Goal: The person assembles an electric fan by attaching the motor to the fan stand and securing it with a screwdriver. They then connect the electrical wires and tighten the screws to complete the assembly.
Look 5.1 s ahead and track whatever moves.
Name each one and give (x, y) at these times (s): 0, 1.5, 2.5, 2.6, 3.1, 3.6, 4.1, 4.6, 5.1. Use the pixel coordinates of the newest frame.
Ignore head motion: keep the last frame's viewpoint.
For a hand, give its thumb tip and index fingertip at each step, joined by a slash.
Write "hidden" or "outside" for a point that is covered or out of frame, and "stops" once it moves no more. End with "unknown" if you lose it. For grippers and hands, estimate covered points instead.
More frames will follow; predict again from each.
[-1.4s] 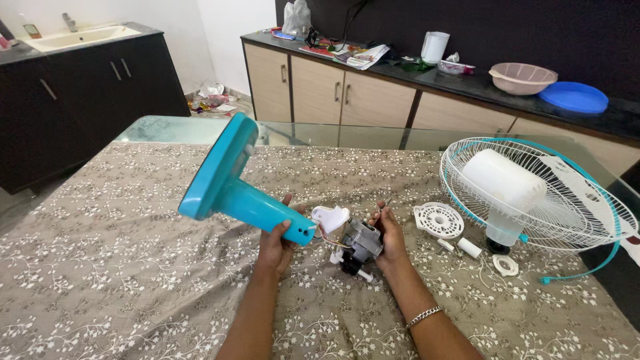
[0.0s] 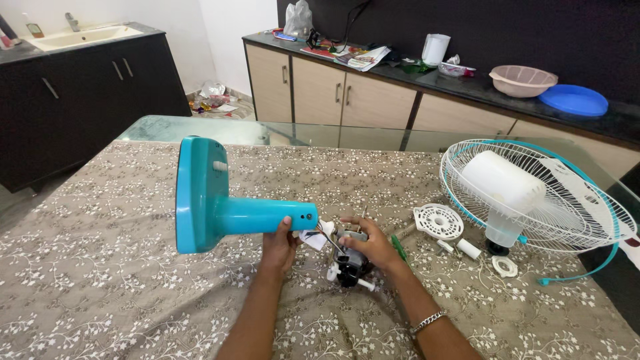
teal fan stand: (228, 210) (228, 210) (238, 199) (239, 199) (237, 188) (250, 175) (248, 178) (251, 178) (251, 189)
left hand: (288, 217)/(283, 211) (280, 213)/(280, 209) (291, 217)/(286, 212) (292, 216)/(284, 212) (281, 211)/(268, 203) (283, 217)/(265, 200) (283, 218)/(274, 202) (289, 218)/(272, 200) (286, 215)/(287, 206)
right hand: (341, 242)/(342, 221) (325, 242)/(329, 234) (329, 226)/(332, 217) (329, 225)/(331, 215) (320, 231)/(325, 220) (320, 234)/(321, 228) (323, 233)/(324, 227) (328, 232)/(329, 225) (329, 231)/(329, 221)

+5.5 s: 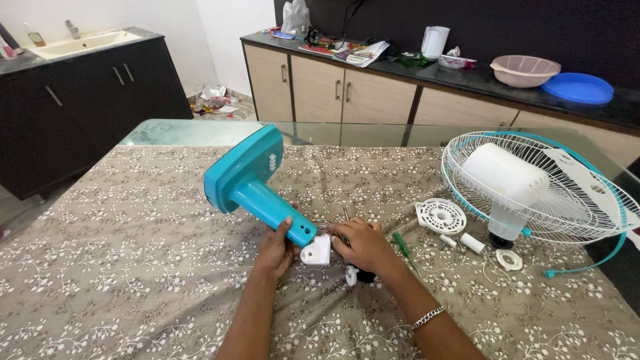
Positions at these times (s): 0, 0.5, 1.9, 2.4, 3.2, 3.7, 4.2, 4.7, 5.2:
teal fan stand: (252, 190) (247, 186) (245, 206) (239, 219) (235, 236) (239, 240) (237, 222) stops
grey and black fan motor: (361, 266) (351, 260) (356, 253) (357, 250) stops
white plastic hinge bracket: (316, 251) (316, 248) (327, 229) (325, 233) (329, 233) (331, 234) (331, 231) (328, 237) (328, 237)
left hand: (289, 217)/(292, 207) (289, 215)/(286, 205) (298, 223)/(289, 205) (294, 231)/(295, 224) (299, 231)/(298, 224) (302, 236)/(301, 229) (303, 231)/(301, 220) stops
right hand: (330, 247)/(326, 228) (327, 271)/(325, 228) (346, 217)/(360, 207) (353, 218)/(356, 209) (355, 218)/(358, 210) (358, 219)/(364, 214) (358, 219)/(368, 216) (355, 220)/(365, 217) (353, 221)/(364, 221)

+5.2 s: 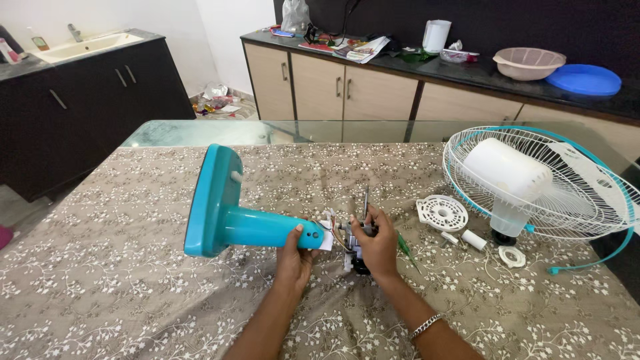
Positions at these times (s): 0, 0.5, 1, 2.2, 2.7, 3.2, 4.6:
teal fan stand: (235, 218) (234, 222) (235, 224) (238, 228) (239, 228) (237, 232) (244, 218)
left hand: (300, 227)/(303, 220) (297, 231)/(291, 220) (297, 230)/(294, 222) (301, 237)/(305, 218) (303, 242)/(307, 217) (301, 244)/(306, 223) (297, 253)/(308, 236)
right hand: (352, 220)/(363, 220) (355, 221)/(366, 219) (360, 218)/(363, 212) outside unknown

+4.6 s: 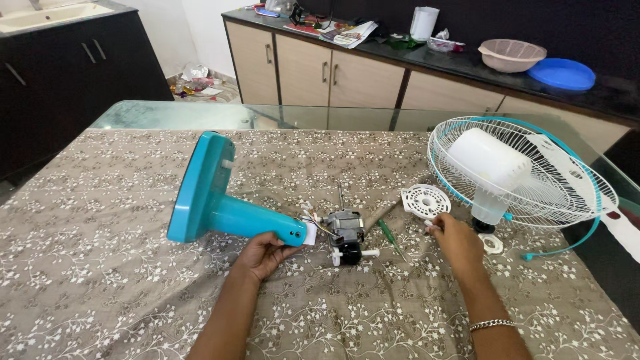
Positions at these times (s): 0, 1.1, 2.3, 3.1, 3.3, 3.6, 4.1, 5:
white plastic hinge bracket: (310, 234) (310, 233) (307, 230) hidden hidden hidden hidden (303, 218)
long metal bolt: hidden hidden (365, 215) (329, 226) (340, 223) (353, 217) stops
left hand: (278, 241)/(290, 224) (278, 240)/(290, 224) (280, 236)/(288, 221) (325, 230)/(323, 225) (335, 222)/(336, 217) (343, 217)/(345, 213) (339, 221)/(340, 216) (339, 224)/(341, 220)
right hand: (428, 229)/(435, 227) (462, 238)/(463, 229) (376, 222)/(373, 218) (342, 229)/(339, 222) (349, 232)/(345, 223) (360, 222)/(358, 213) (363, 231)/(356, 216) (372, 231)/(356, 225)

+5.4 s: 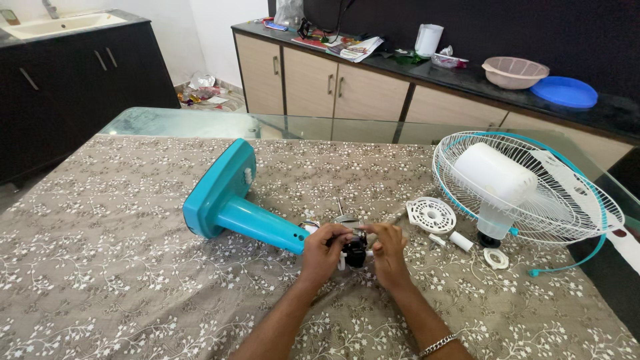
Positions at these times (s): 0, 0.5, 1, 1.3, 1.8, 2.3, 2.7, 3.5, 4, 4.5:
right hand: (379, 244)/(365, 228) (380, 241)/(363, 234) (369, 238)/(366, 231) (365, 239)/(363, 235) (362, 246)/(362, 239) (363, 249)/(363, 241) (365, 248)/(367, 240) (362, 262)/(364, 240) (363, 249)/(364, 237) (363, 251)/(362, 240)

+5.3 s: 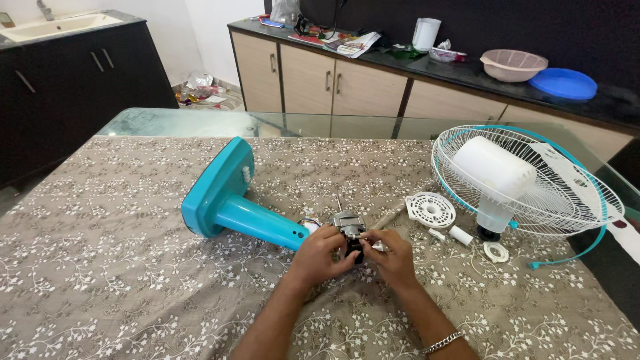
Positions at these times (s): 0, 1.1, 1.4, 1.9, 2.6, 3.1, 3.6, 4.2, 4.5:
long metal bolt: (356, 236) (355, 236) (351, 240) (353, 242) (352, 243) (353, 241) (350, 238) (304, 261) (297, 260)
left hand: (356, 255)/(343, 248) (350, 241)/(346, 232) (346, 234)/(340, 242) (349, 239)/(342, 242) (345, 239)/(338, 247) (330, 227)/(328, 231) (263, 275)/(264, 268) (281, 229)/(277, 235) (287, 228)/(285, 228)
right hand: (364, 243)/(366, 233) (364, 243)/(364, 233) (360, 248)/(360, 237) (359, 248)/(360, 237) (358, 249)/(359, 239) (361, 246)/(362, 236) (358, 245)/(359, 238) (305, 269)/(299, 270) (300, 269)/(295, 268)

